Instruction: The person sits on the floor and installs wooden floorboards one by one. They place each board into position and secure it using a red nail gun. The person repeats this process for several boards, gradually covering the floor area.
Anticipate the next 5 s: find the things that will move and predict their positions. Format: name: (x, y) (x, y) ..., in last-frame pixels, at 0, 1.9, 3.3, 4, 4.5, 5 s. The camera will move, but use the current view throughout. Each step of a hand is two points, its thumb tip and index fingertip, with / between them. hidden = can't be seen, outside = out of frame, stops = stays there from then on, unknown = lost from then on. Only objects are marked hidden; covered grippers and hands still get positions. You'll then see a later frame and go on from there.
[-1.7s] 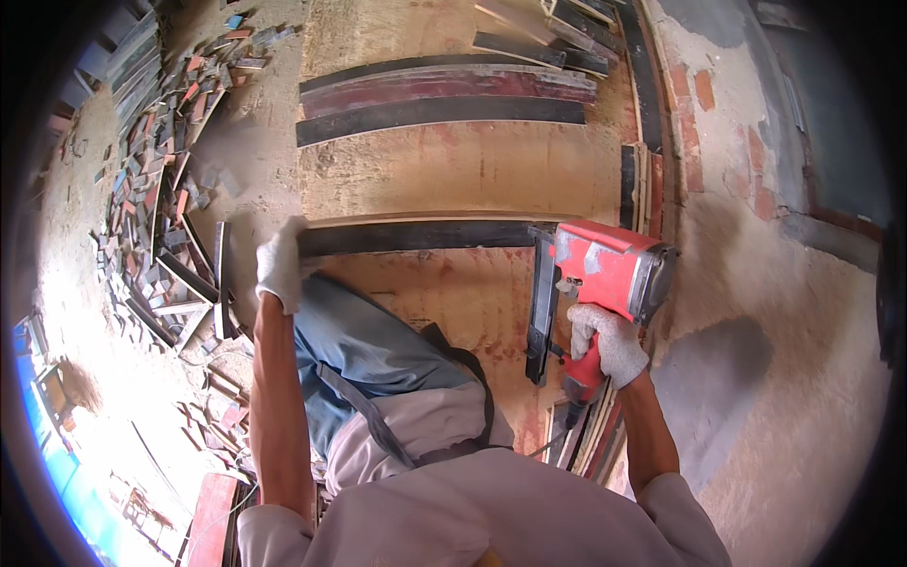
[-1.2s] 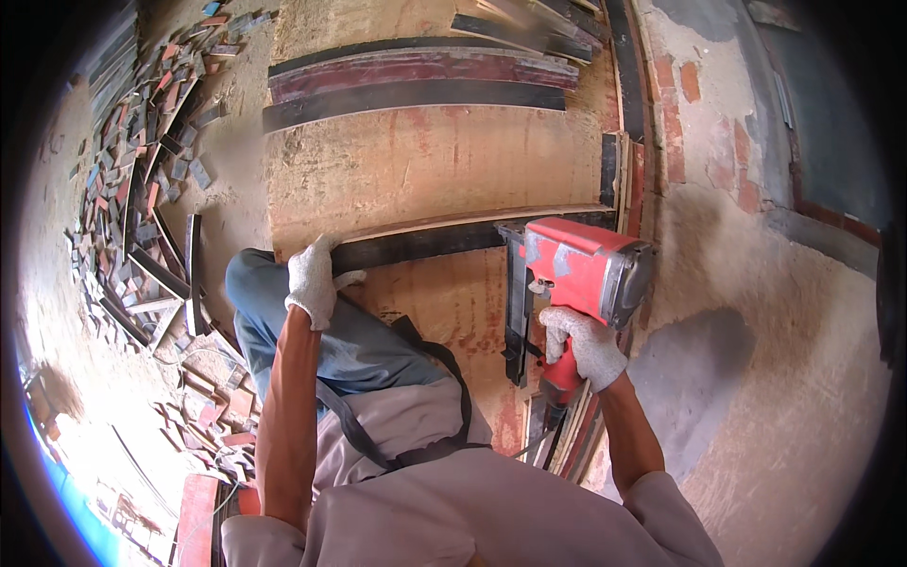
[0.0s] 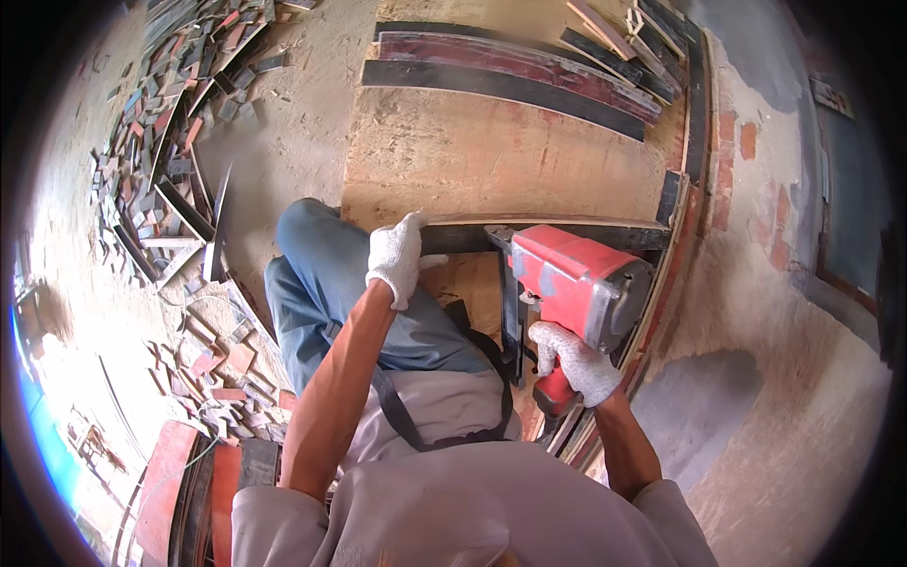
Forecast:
red pneumatic nail gun: (567, 295) (510, 305) stops
joined black wooden boards: (531, 235) (252, 154) stops
black-faced wooden board: (507, 88) (504, 89) (476, 188) (498, 191) (485, 196) (499, 203)
black and maroon wooden board: (516, 67) (516, 67) (489, 131) (513, 219) (487, 224) (498, 221)
left hand: (420, 211)/(431, 217) (213, 288)/(213, 281) (356, 170)/(327, 165) (328, 165)/(328, 173) (325, 183)/(321, 164) (331, 179)/(332, 157)
right hand: (536, 326)/(535, 343) (562, 102)/(572, 62) (604, 199)/(614, 185) (663, 239)/(657, 228) (639, 237)/(632, 225) (630, 256)/(624, 245)

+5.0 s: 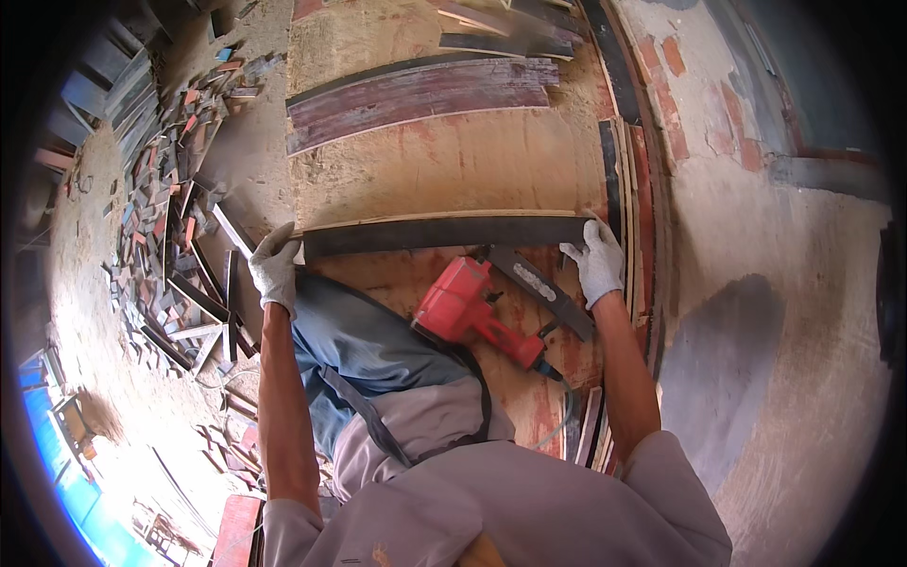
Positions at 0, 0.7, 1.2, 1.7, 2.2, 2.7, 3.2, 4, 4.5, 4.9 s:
black-faced wooden board: (446, 215) (422, 215) stops
black and maroon wooden board: (446, 232) (424, 232) (422, 233) (419, 233) (423, 229) (423, 247) (426, 232) stops
left hand: (294, 241)/(291, 223) (287, 246)/(277, 241) (276, 253)/(270, 250) (273, 257)/(266, 254) (272, 247)/(271, 251) (278, 243)/(272, 249) (277, 246)/(275, 245) (277, 260)/(272, 256) stops
right hand: (592, 221)/(585, 212) (564, 211)/(563, 205) (554, 211)/(553, 210) (553, 209)/(555, 216) (552, 215)/(555, 206) (564, 232)/(565, 215) (557, 213)/(560, 193) (552, 209)/(557, 188) (550, 207)/(554, 191) (551, 205)/(554, 201)

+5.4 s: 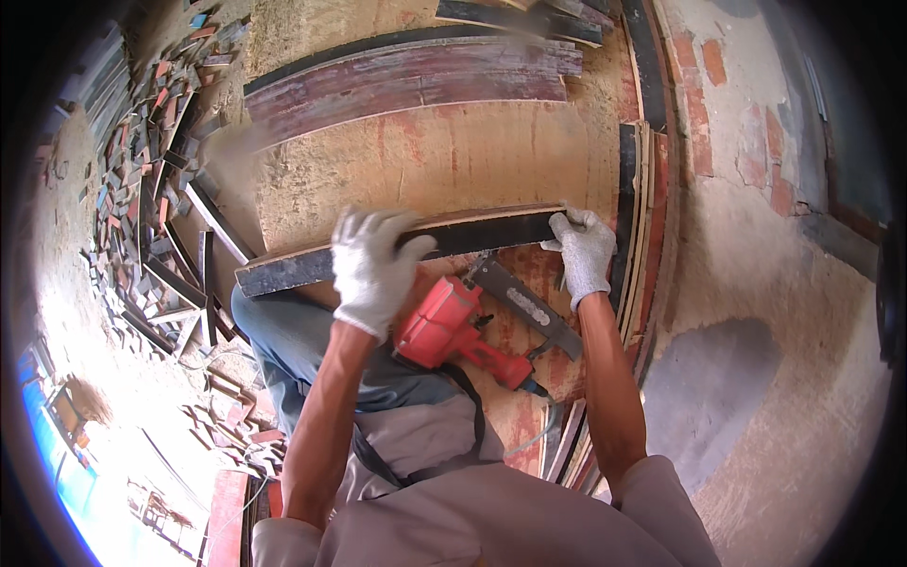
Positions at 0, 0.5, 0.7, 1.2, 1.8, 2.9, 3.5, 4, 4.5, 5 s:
red pneumatic nail gun: (456, 327) (456, 327) (456, 327) (457, 325) (630, 285) (581, 283) (561, 284) (592, 310) (553, 317) (526, 323)
black-faced wooden board: (407, 227) (410, 225) (410, 223) (403, 225) (402, 226) (374, 234) (381, 224) (448, 224) (471, 231) (473, 234)
black and maroon wooden board: (407, 244) (408, 242) (412, 240) (404, 241) (401, 242) (375, 250) (383, 241) (447, 248) (471, 252) (477, 253)
left hand: (408, 240)/(399, 215) (423, 232)/(421, 222) (424, 232)/(422, 222) (423, 226)/(420, 225) (422, 222)/(420, 224) (430, 225)/(425, 224) (261, 244)/(240, 267) (306, 245)/(315, 251) (340, 248)/(350, 250) (344, 255)/(360, 254)
right hand: (556, 215)/(559, 211) (551, 215)/(555, 214) (561, 221)/(567, 217) (461, 358)/(498, 302) (608, 311)/(617, 333) (564, 324)/(563, 342) (544, 317)/(550, 341) (561, 338)/(568, 362) (529, 344)/(532, 369) (503, 355)/(505, 375)

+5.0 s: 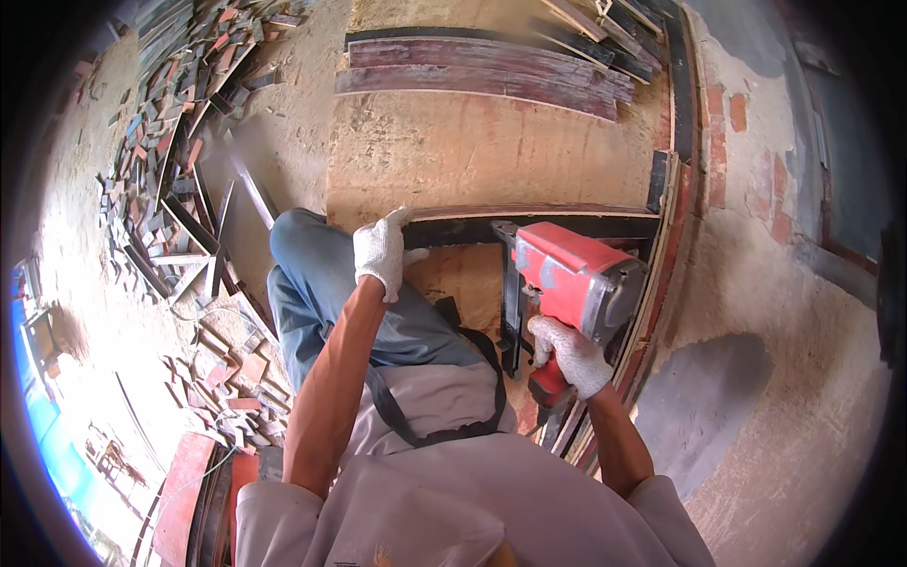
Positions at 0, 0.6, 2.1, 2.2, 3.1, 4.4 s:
red pneumatic nail gun: (567, 289) (551, 288) (518, 309) (497, 306) (487, 309) (487, 309)
black-faced wooden board: (524, 213) (527, 206) (532, 184) (472, 153) (204, 150) (204, 150)
black and maroon wooden board: (524, 230) (528, 222) (531, 204) (474, 178) (204, 158) (204, 158)
worn maroon wooden board: (479, 81) (479, 81) (479, 81) (479, 81) (474, 93) (482, 214)
worn maroon wooden board: (488, 58) (488, 58) (488, 58) (488, 58) (475, 78) (483, 189)
left hand: (403, 207)/(413, 213) (401, 212)/(417, 214) (398, 191)/(398, 196) (332, 205)/(334, 188) (272, 247)/(278, 233) (345, 183)/(310, 182)
right hand: (537, 322)/(535, 343) (518, 324)/(516, 337) (508, 332)/(526, 299) (503, 336)/(529, 295) (534, 95)/(537, 89) (587, 234)/(613, 218)

